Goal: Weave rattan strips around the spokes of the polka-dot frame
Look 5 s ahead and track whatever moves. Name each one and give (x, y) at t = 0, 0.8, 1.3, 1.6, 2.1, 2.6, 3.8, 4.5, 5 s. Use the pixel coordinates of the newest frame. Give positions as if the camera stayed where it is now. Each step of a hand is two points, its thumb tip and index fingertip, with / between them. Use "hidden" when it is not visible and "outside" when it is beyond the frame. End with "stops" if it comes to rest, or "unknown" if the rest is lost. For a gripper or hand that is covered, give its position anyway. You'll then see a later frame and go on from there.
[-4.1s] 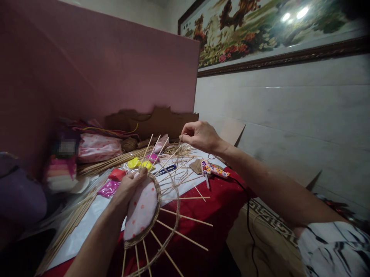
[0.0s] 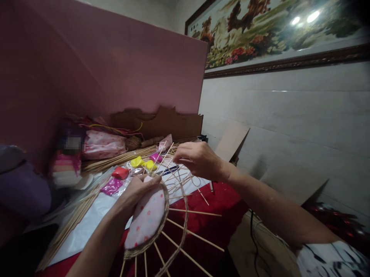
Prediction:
thin tan rattan strip: (179, 175) (185, 172) (183, 176) (178, 177) (175, 176) (172, 177) (185, 165) (194, 170) (194, 172)
left hand: (161, 177)/(157, 186) (162, 180)/(156, 188) (161, 180)/(155, 187) (162, 181)/(160, 188) (162, 184)/(164, 179) (159, 181)/(160, 178) stops
right hand: (178, 159)/(175, 163) (187, 158)/(189, 157) (182, 167)/(184, 166) (172, 172)/(174, 171) (169, 166)/(171, 167) (166, 170)/(168, 171) (191, 146)/(192, 146) (214, 156)/(214, 155) (215, 160)/(215, 160)

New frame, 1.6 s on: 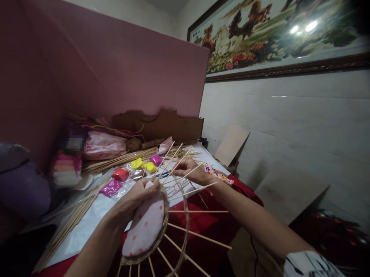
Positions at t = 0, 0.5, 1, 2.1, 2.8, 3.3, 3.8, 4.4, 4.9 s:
thin tan rattan strip: (177, 180) (175, 179) (172, 179) (185, 168) (194, 173) (194, 175) (195, 170) (188, 171) (183, 172)
left hand: (162, 184)/(160, 190) (162, 186)/(164, 182) (159, 183)/(160, 180) stops
right hand: (172, 175)/(174, 173) (170, 169)/(171, 169) (166, 172)/(168, 173) (191, 149)/(193, 149) (214, 159)/(215, 159) (215, 164)/(215, 164) (206, 154)/(205, 155) (195, 151)/(192, 154) (184, 149)/(181, 153)

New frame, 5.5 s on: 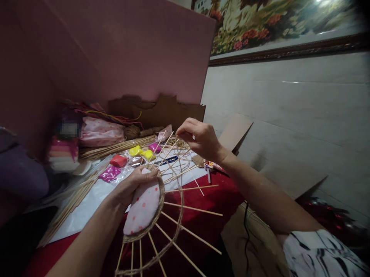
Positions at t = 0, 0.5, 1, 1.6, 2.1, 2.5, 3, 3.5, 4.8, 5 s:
polka-dot frame with wooden spokes: (145, 206) (145, 206) (145, 205) (138, 206) (142, 207) (143, 210) (143, 208) (143, 208) (145, 202) (145, 199)
thin tan rattan strip: (179, 158) (179, 159) (178, 157) (165, 157) (168, 157) (171, 161) (175, 160) (179, 163) (172, 167) (171, 165)
left hand: (159, 174)/(157, 172) (158, 174)/(158, 172) (157, 174)/(158, 171) (147, 170)/(153, 169) (153, 173)/(156, 170) (158, 174)/(157, 173) (159, 174)/(159, 171) (156, 175)/(154, 167) (155, 171)/(155, 165) (151, 167)/(150, 161)
right hand: (179, 134)/(178, 137) (180, 134)/(178, 136) (179, 134)/(177, 135) (167, 124)/(165, 125) (165, 128)/(163, 131) (165, 133)/(163, 138) (175, 135)/(173, 138) (185, 149)/(187, 150) (167, 159)/(170, 160) (166, 155)/(168, 157)

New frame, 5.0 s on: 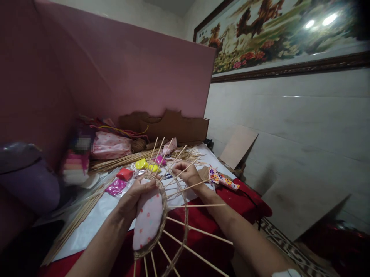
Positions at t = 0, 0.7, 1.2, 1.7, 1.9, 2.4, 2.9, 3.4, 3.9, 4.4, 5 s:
thin tan rattan strip: (176, 179) (174, 176) (177, 169) (179, 166) (180, 165) (187, 166) (191, 168) (198, 172) (196, 173) stops
right hand: (172, 169)/(174, 171) (177, 160)/(179, 163) (183, 148)/(184, 151) (188, 143)/(189, 144) (191, 143)/(193, 144) (194, 142)/(194, 144) (210, 148)/(211, 150) (222, 154)/(223, 155) (220, 153)/(221, 153) (215, 156)/(216, 157) (220, 164)/(221, 163)

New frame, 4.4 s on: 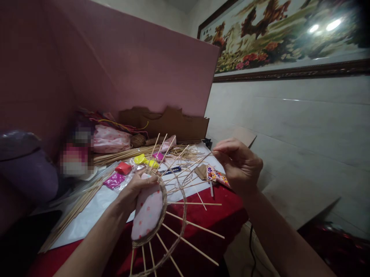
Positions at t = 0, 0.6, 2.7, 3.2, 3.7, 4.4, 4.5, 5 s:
polka-dot frame with wooden spokes: (150, 210) (149, 207) (124, 210) (132, 199) (134, 200) (136, 203) stops
thin tan rattan strip: (195, 168) (196, 170) (143, 163) (150, 163) (169, 167) (172, 161) (172, 161) (172, 164)
left hand: (159, 178)/(157, 173) (157, 176)/(153, 170) (142, 177)/(152, 172) (135, 162)/(144, 165) unknown
right hand: (214, 153)/(216, 153) (219, 160)/(221, 159) (157, 167)/(153, 165) (160, 159)/(158, 159) (170, 146)/(170, 150) (182, 143)/(182, 145) stops

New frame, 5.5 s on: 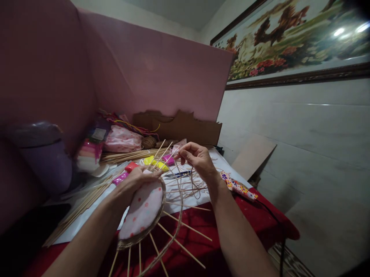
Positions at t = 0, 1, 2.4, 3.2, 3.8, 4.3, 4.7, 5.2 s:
polka-dot frame with wooden spokes: (145, 209) (137, 212) (145, 219) (148, 210) (149, 213) (150, 214) (152, 211) (154, 205)
left hand: (163, 173)/(161, 170) (157, 174)/(158, 168) (164, 182)/(169, 168) (159, 177)/(166, 160) (160, 179)/(167, 161) (161, 179)/(166, 160) (163, 177)/(166, 160) (165, 173)/(167, 160)
right hand: (180, 151)/(181, 153) (189, 148)/(189, 151) (174, 150)/(175, 155) (168, 160)/(165, 156) (175, 165)/(174, 167) (178, 171)/(174, 169) (239, 175)/(231, 168) (233, 189)/(234, 179)

